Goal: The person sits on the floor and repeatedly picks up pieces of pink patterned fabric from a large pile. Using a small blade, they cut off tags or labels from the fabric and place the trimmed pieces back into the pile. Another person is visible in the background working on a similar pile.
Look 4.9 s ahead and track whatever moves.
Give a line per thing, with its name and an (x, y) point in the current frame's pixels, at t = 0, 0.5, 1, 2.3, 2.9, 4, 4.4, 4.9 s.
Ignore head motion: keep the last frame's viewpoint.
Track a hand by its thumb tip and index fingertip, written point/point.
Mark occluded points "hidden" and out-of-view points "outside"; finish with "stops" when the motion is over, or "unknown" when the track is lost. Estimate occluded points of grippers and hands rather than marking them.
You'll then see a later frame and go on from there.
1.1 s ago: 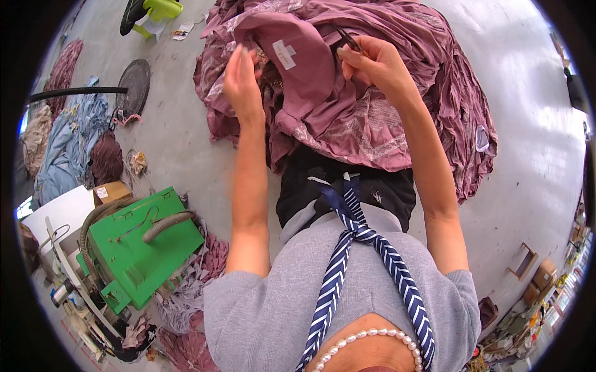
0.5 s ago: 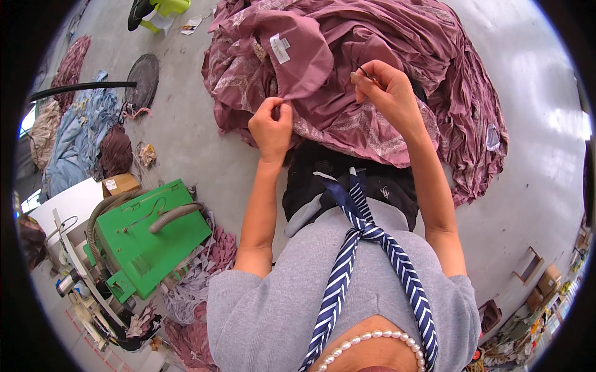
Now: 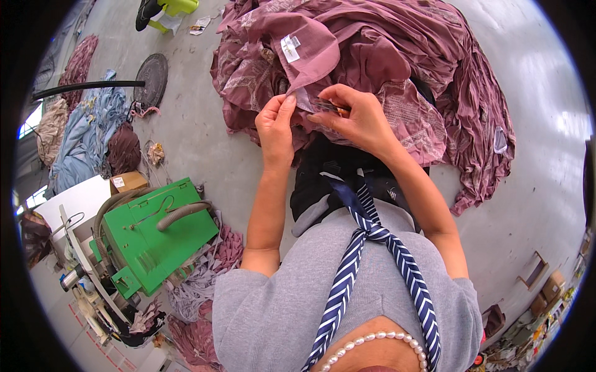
pink patterned shirt: (326, 84) (330, 82) (335, 83) (338, 87) (339, 80) (319, 87) (356, 93) (361, 84)
small black thread snips: (330, 107) (341, 97) (342, 105) (352, 114) (337, 99) (446, 161) (439, 145) (417, 132)
left hand: (288, 96)/(297, 97) (303, 89)/(309, 92) (301, 85)/(305, 88) (299, 84)/(304, 83) (302, 86)/(308, 86) (141, 64)/(142, 60) (256, 37)/(248, 30) (428, 115)/(419, 106)
right hand: (318, 115)/(326, 100) (333, 100)/(338, 97) (344, 116)/(353, 101) (353, 114)/(358, 110) (340, 104)/(345, 101) (447, 158)/(448, 157) (435, 141)/(431, 143) (412, 134)/(419, 122)

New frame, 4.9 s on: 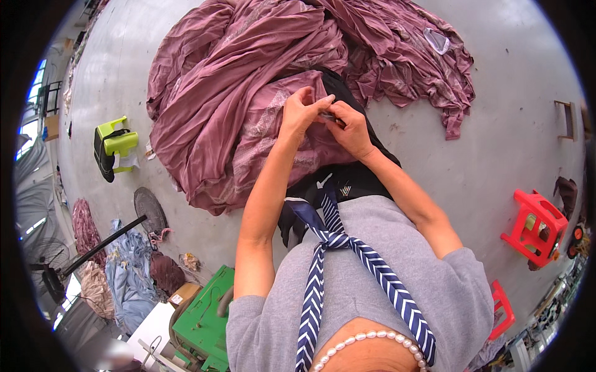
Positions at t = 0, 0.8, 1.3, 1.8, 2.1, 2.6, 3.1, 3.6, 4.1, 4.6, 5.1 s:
pink patterned shirt: (261, 121) (229, 130) (221, 134) (221, 141) (220, 144) (247, 145) (254, 151) (257, 143) (256, 145) (258, 155) (255, 144)
small black thread snips: (331, 117) (298, 100) (324, 80) (293, 106) (292, 112) (294, 80) (295, 78) (291, 88) (284, 111) (276, 128) (307, 85)
left hand: (327, 95)/(318, 93) (274, 123)/(277, 104) (275, 121)/(273, 112) (258, 117)/(263, 114) (261, 124)/(262, 119) (230, 126)/(238, 120) (233, 134)/(254, 130) (236, 116)/(253, 138) (238, 112)/(257, 132) (240, 109)/(263, 131) (228, 114)/(252, 128)
right hand: (328, 122)/(323, 108) (304, 106)/(313, 95) (302, 103)/(303, 85) (278, 121)/(281, 114) (274, 126)/(277, 119) (279, 97)/(278, 98) (278, 95)/(280, 98) (295, 98)/(301, 82) (286, 122)/(296, 101) (277, 133)/(274, 110) (302, 88)/(311, 84)

